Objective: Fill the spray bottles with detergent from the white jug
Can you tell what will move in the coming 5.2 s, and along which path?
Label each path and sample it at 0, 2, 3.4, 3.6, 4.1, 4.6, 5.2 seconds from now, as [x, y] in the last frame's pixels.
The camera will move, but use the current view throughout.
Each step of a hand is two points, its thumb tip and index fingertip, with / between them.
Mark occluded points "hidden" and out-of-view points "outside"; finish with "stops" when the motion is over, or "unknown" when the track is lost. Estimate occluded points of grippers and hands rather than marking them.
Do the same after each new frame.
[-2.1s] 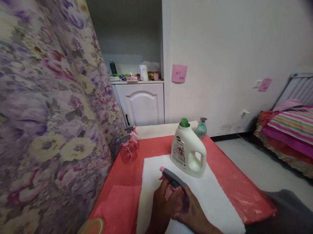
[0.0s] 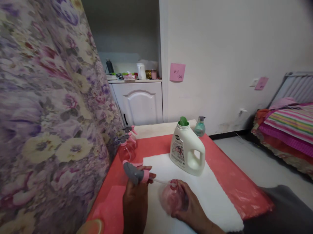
gray and pink spray head with tube: [135, 174] [116, 184] stops
white detergent jug with green spout: [186, 149] [186, 149] [186, 149] [186, 153] [186, 153] [194, 159] [228, 191]
left hand: [146, 175]/[144, 169] [125, 192]/[116, 186] [164, 201]/[167, 195] [163, 201]/[167, 196] [163, 202]/[167, 198] [162, 204]/[167, 198] [160, 204]/[165, 200]
right hand: [177, 215]/[176, 183] [175, 212]/[177, 182] [203, 159]/[202, 152] [197, 156]/[195, 154] [193, 152]/[197, 160] [200, 151]/[207, 163] [241, 190]/[248, 191]

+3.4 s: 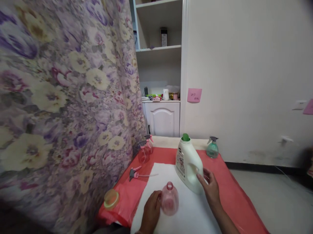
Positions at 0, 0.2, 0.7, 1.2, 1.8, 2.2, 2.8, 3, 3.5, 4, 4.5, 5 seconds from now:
white detergent jug with green spout: [189, 164] [188, 165] [187, 165] [189, 170] [204, 199] [204, 203] [205, 201] [206, 201] [208, 197] [209, 196] stops
left hand: [161, 197]/[165, 195] [160, 197]/[164, 196] [160, 198]/[164, 197] [159, 200]/[164, 197] [157, 197]/[162, 197] [171, 195]/[168, 181] [173, 192]/[174, 183] [173, 190]/[175, 184] stops
right hand: [199, 174]/[202, 169] [195, 169]/[196, 168] [191, 165]/[195, 174] [192, 164]/[198, 176] [206, 196]/[219, 205] [205, 205]/[214, 209] [206, 203]/[216, 206] [206, 199]/[216, 203] [206, 197]/[216, 199] [206, 194]/[215, 195] [206, 195]/[216, 196] [205, 193]/[214, 193]

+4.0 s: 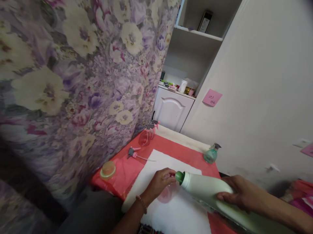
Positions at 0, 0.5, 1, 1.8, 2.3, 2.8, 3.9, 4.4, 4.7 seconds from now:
white detergent jug with green spout: [216, 198] [218, 198] [219, 198] [220, 198] [220, 198] [222, 197] [224, 199] stops
right hand: [218, 196]/[223, 199] [218, 196]/[224, 199] [218, 194]/[225, 197] [219, 193]/[225, 195] [219, 193]/[225, 195] [219, 194]/[225, 195] [219, 193]/[226, 195] stops

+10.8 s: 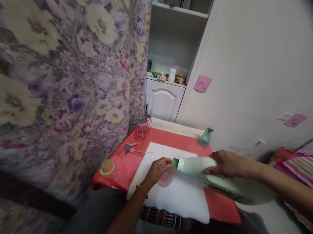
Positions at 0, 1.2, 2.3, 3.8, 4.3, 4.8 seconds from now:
gray and pink spray head with tube: [130, 148] [130, 148] [130, 148] [130, 148] [131, 147] [135, 153]
white detergent jug with green spout: [213, 177] [189, 148] stops
left hand: [172, 166]/[174, 164] [170, 166]/[171, 163] [157, 185]/[151, 170] [140, 156]/[137, 153] [138, 148]/[135, 146] [142, 160]/[137, 161]
right hand: [206, 172]/[214, 170] [197, 147]/[198, 155] [190, 195]/[189, 193] unknown

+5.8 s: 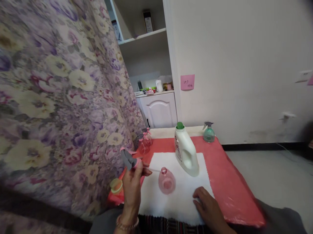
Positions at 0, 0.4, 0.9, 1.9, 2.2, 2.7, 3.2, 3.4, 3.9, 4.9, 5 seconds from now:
translucent pink spray bottle body: [166, 181] [166, 181] [166, 181] [168, 182] [175, 189] stops
gray and pink spray head with tube: [130, 160] [145, 154] [160, 162] [158, 163] [165, 166] [170, 169] [170, 167] [171, 170] stops
left hand: [141, 164]/[145, 165] [155, 159]/[155, 159] [166, 169]/[165, 166] [164, 169]/[166, 168] [171, 174]/[172, 171] [174, 178]/[175, 169] [173, 176]/[175, 169] [172, 178]/[176, 170] [172, 180]/[174, 172] [173, 178]/[176, 173] [173, 179]/[176, 174]
right hand: [198, 200]/[195, 199] [197, 200]/[195, 199] [197, 200]/[194, 200] [167, 192]/[170, 171] [173, 199]/[176, 176] [174, 201]/[178, 177] stops

